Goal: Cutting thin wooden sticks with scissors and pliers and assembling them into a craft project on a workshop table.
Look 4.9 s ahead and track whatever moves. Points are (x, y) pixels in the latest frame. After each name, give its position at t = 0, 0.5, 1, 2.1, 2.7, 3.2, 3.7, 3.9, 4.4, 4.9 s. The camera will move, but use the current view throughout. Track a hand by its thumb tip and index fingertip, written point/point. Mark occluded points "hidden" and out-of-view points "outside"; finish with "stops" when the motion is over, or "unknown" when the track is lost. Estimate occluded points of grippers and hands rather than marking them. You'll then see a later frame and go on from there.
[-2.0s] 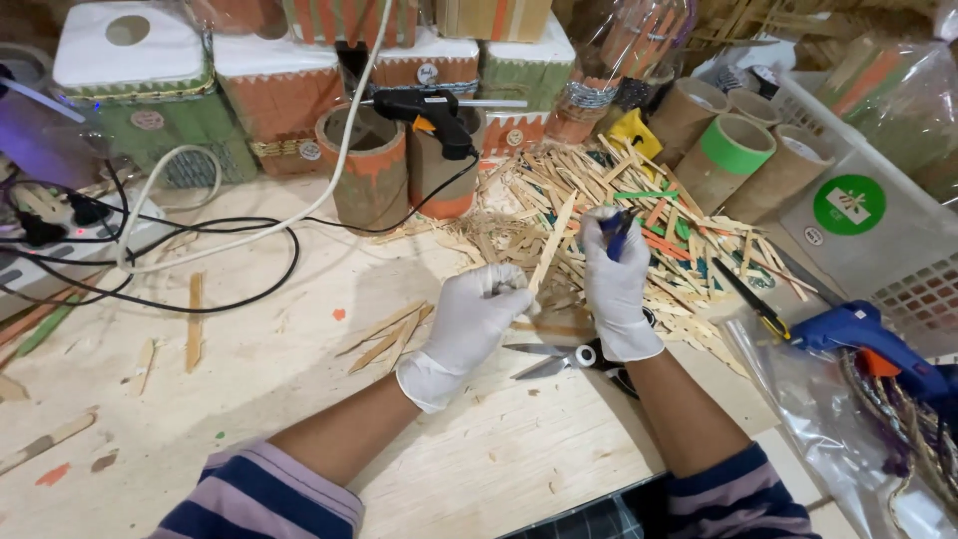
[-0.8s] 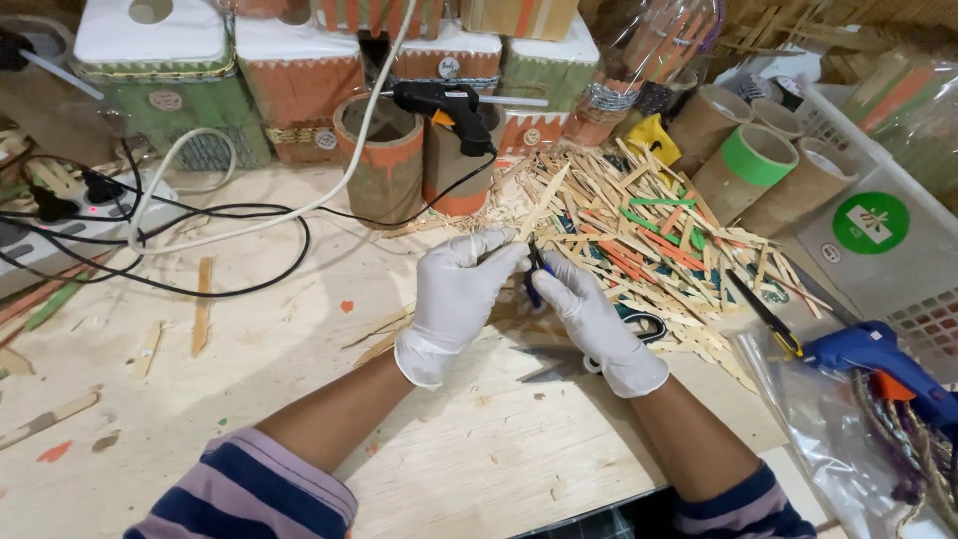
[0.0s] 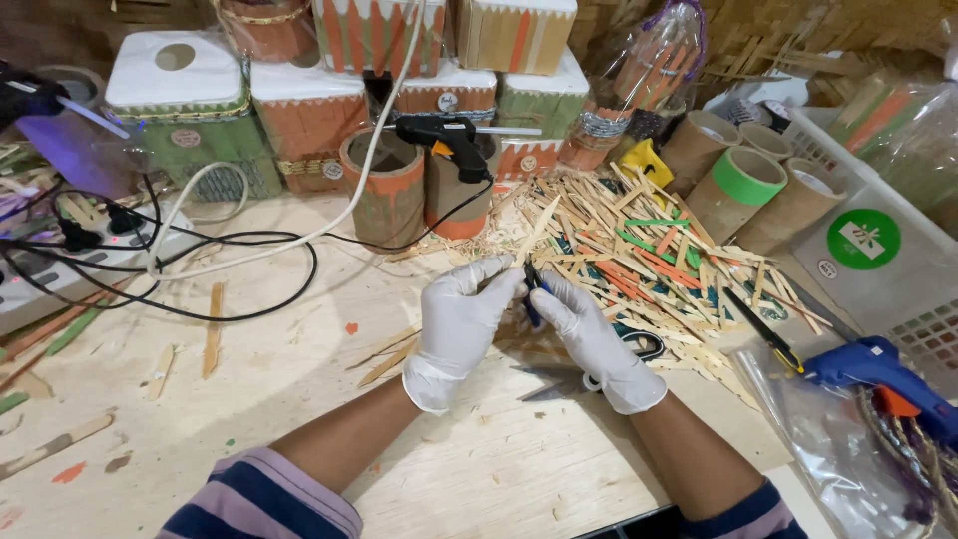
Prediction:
blue-handled cutting pliers: (533, 292) (537, 293) (540, 293) (625, 254) (598, 279) (586, 280) (615, 249) (595, 268) (592, 282) (606, 261)
pale thin wooden stick: (534, 234) (539, 236) (545, 238) (556, 278) (560, 266) (552, 266) (539, 262) (542, 266) (555, 272) (552, 285)
left hand: (527, 281)/(515, 262) (523, 276)/(516, 260) (527, 273)/(523, 258) (543, 293)/(549, 302) (542, 301)/(547, 298) (530, 295)/(538, 297) (524, 293)/(527, 299) (522, 297)/(526, 303) (531, 302)/(537, 309) (542, 313)/(542, 320)
right hand: (522, 297)/(512, 283) (520, 295)/(524, 315) (528, 298)/(518, 292) (616, 253)/(597, 263) (545, 280)/(553, 273) (546, 280)/(554, 266) (575, 248)/(575, 243) (548, 270)/(551, 267) (539, 278)/(548, 279) (561, 252)/(559, 261)

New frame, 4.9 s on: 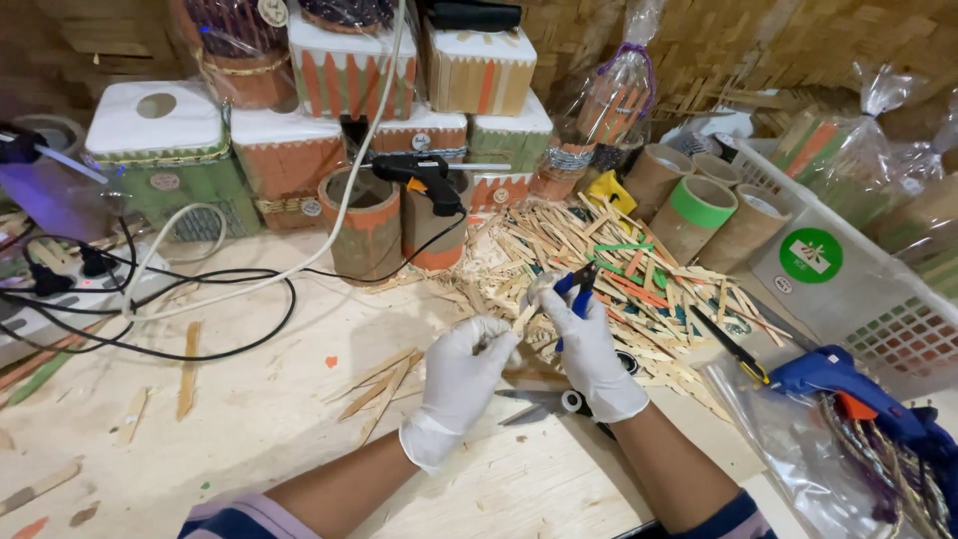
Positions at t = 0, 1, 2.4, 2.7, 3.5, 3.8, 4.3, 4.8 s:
blue-handled cutting pliers: (578, 287) (518, 315) (544, 317) (552, 309) (572, 289) (594, 279) (578, 298) (538, 301)
pale thin wooden stick: (528, 311) (505, 282) (500, 325) (503, 328) (508, 327) (506, 324) (503, 338) (481, 291)
left hand: (520, 340)/(521, 346) (511, 305)/(499, 291) (511, 316)/(517, 315) (513, 320)/(517, 313) (508, 310)/(501, 319) (509, 313)/(499, 316) (520, 321)/(524, 324) (493, 289)/(485, 285)
right hand: (535, 280)/(534, 289) (512, 322)/(507, 296) (522, 319)/(537, 300) (533, 308)/(563, 286) (523, 297)/(523, 297) (545, 283)/(545, 282) (523, 304)/(526, 298) (516, 309)/(551, 288)

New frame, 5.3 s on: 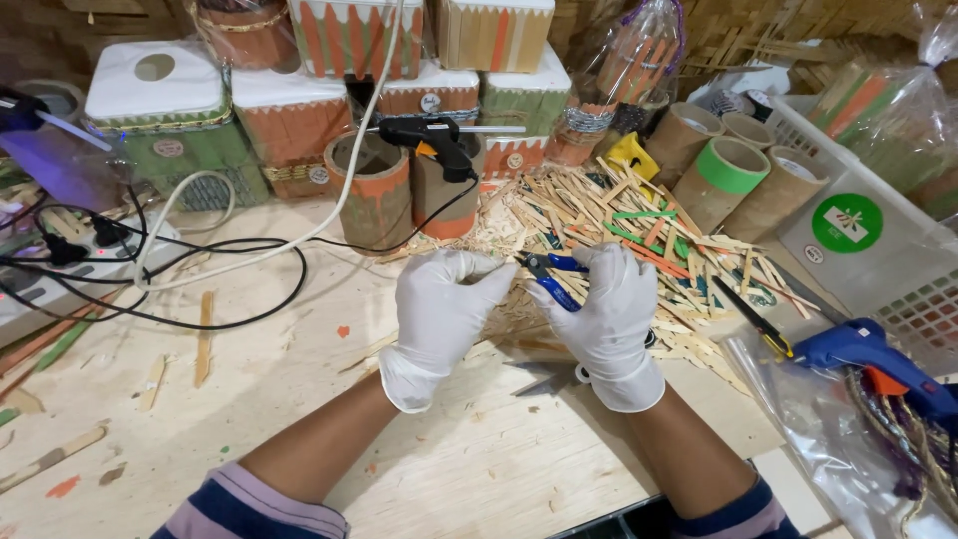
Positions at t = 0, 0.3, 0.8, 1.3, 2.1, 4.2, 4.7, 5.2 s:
blue-handled cutting pliers: (549, 273) (547, 276) (551, 279) (596, 254) (582, 258) (664, 317) (686, 325) (677, 326)
pale thin wooden stick: (501, 262) (503, 265) (505, 270) (528, 267) (503, 295) hidden hidden hidden
left hand: (514, 270)/(510, 269) (521, 273)/(512, 272) (522, 278)/(513, 272) (526, 283)/(526, 283) (508, 250)/(519, 280) unknown
right hand: (529, 281)/(575, 255) (527, 284)/(572, 259) (536, 283)/(581, 277) (550, 261)/(562, 240) (542, 270)/(550, 272) (640, 313)/(643, 283) (667, 326)/(657, 302) (658, 324)/(650, 299)

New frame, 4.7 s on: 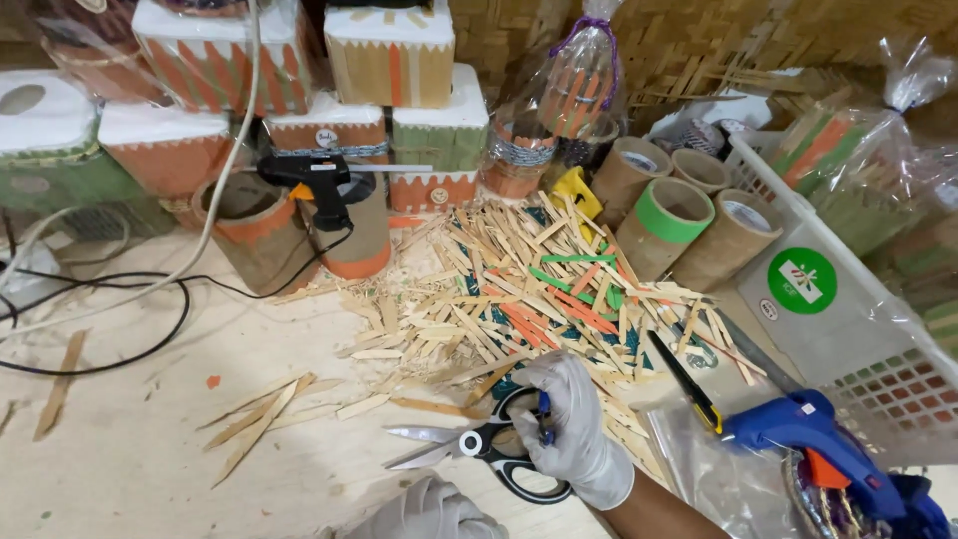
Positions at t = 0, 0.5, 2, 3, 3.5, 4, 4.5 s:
blue-handled cutting pliers: (543, 413) (533, 413) (475, 444) (230, 357) (299, 368) (330, 356) (287, 377)
tan pointed wooden stick: (247, 421) (247, 421) (213, 433) (241, 313) (279, 330) (304, 329) (270, 305)
right hand: (521, 412)/(517, 382) (513, 409)/(509, 379) (454, 459)/(461, 415) (168, 389)/(191, 373) (239, 377)/(261, 368) (273, 361)/(291, 359) (272, 397)/(292, 394)

